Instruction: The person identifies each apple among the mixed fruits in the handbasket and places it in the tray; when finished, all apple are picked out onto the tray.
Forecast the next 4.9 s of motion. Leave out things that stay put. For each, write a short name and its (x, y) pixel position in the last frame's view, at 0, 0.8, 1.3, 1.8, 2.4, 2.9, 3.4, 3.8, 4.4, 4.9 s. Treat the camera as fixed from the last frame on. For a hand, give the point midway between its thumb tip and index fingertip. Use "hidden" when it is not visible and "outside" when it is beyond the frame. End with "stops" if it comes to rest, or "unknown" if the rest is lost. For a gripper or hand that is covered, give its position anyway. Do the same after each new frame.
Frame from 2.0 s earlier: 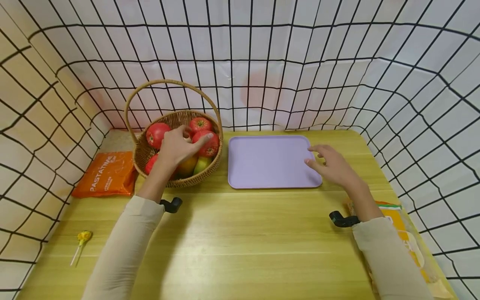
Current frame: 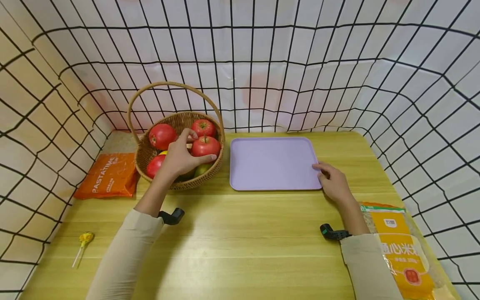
red apple: (205, 148) (211, 143) (243, 145) (252, 143) stops
left hand: (209, 147) (219, 142) (248, 141) (256, 140) (253, 138) (254, 140) (253, 146) (256, 156) (231, 142) (220, 134)

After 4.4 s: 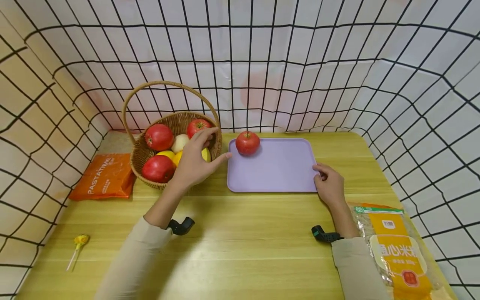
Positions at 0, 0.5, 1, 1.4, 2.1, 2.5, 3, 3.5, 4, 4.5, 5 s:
red apple: (199, 129) (199, 129) (199, 129) (199, 129) (202, 132) (203, 135) (201, 134) (193, 134) (202, 137) (244, 138) (267, 141)
left hand: (228, 142) (217, 134) (211, 132) (207, 131) (206, 128) (206, 133) (204, 133) (198, 132) (210, 134) (250, 135) (272, 138)

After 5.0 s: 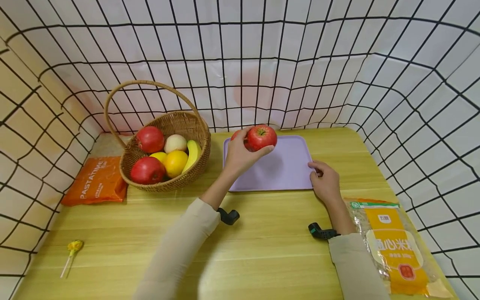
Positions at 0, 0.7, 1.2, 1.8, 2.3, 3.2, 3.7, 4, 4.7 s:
red apple: (261, 139) (277, 141) (273, 141) stops
left hand: (266, 136) (278, 138) (275, 138) (276, 142) (258, 152) (181, 140) (170, 138) (165, 136) (162, 134)

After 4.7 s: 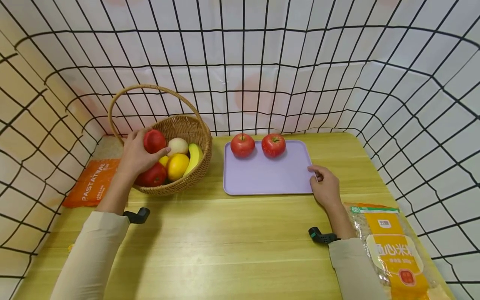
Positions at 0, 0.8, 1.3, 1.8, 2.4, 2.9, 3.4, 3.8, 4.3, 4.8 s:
red apple: (155, 142) (155, 140) (154, 139) (156, 135) (174, 141) (201, 146) (239, 150) (249, 162) (245, 169) (244, 170)
left hand: (164, 137) (164, 135) (161, 137) (160, 129) (179, 140) (208, 145) (245, 150) (254, 160) (250, 166) (248, 167)

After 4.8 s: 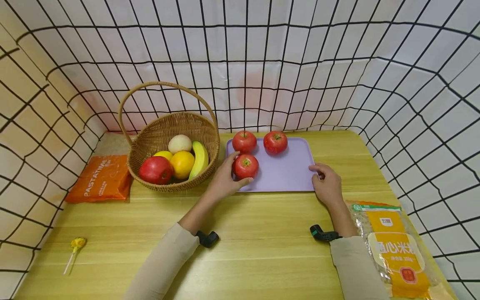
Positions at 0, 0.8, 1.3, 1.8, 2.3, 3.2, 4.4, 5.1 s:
red apple: (156, 170) (156, 170) (156, 170) (156, 170) (160, 168) (163, 172) (173, 162) (188, 155)
left hand: (249, 165) (223, 160) (178, 155) (172, 158) (172, 161) (170, 167) (184, 158) (200, 152)

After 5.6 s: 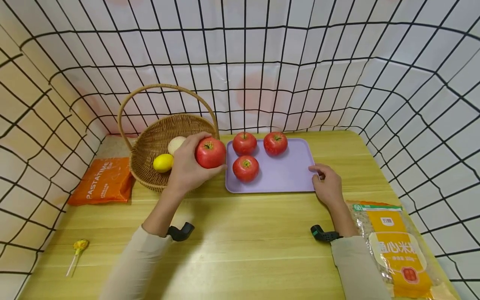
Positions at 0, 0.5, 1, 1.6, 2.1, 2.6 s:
red apple: (210, 153) (240, 157) (271, 163) (283, 165) stops
left hand: (222, 151) (252, 154) (280, 162) (288, 163) stops

